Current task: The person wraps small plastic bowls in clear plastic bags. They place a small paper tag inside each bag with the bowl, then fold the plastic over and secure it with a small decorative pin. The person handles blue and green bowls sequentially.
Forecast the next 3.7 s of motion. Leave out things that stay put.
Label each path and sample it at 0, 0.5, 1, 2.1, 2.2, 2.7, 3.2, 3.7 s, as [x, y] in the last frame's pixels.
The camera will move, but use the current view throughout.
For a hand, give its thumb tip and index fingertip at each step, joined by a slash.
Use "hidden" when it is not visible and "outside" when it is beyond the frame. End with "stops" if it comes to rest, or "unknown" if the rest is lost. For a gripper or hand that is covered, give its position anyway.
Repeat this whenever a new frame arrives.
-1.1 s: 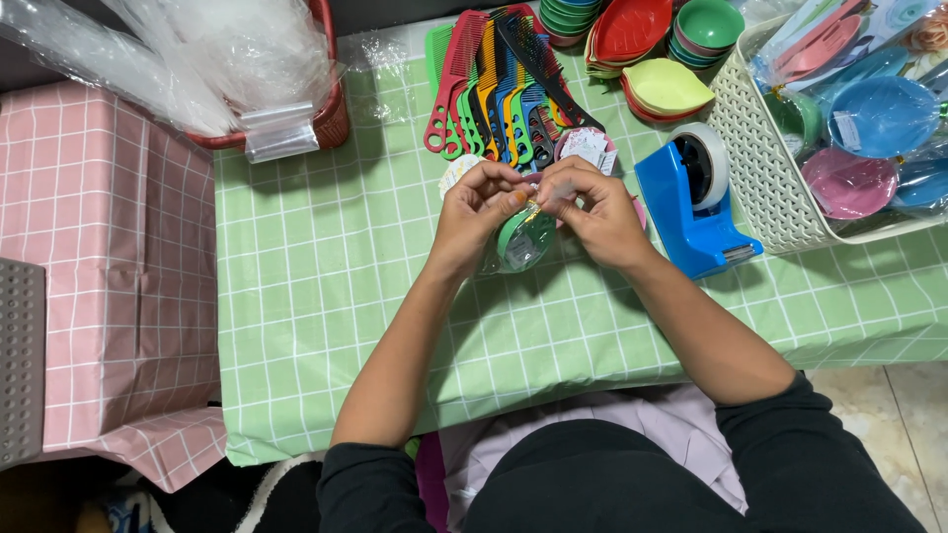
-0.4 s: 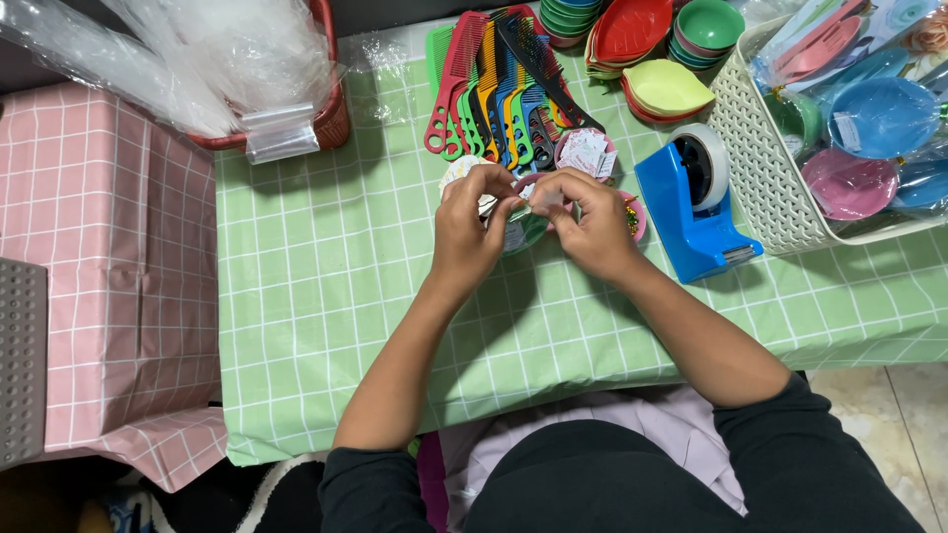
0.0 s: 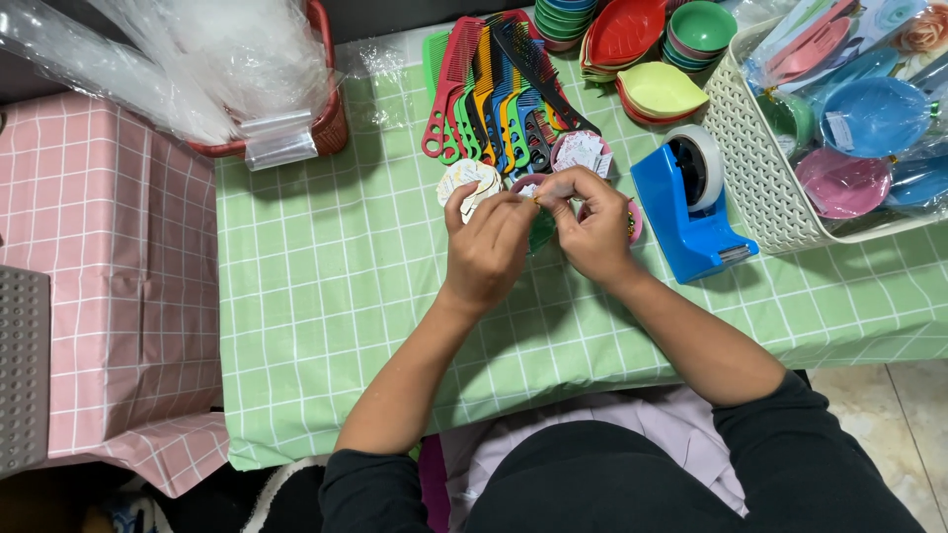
green bowl in clear plastic bag with gold tie: [538, 231] [542, 234] [520, 248] [836, 207] [861, 198] [894, 203] [908, 202] [908, 202]
left hand: [532, 204]/[537, 204] [542, 210]/[542, 198] [551, 224]/[540, 204] [458, 294]/[428, 260] [433, 305]/[406, 276] [439, 299]/[399, 264] [452, 294]/[408, 262] [486, 286]/[439, 252]
right hand: [538, 188]/[539, 194] [541, 185]/[541, 183] [547, 211]/[546, 206] outside outside outside [650, 293]/[669, 247] [532, 326]/[535, 273]

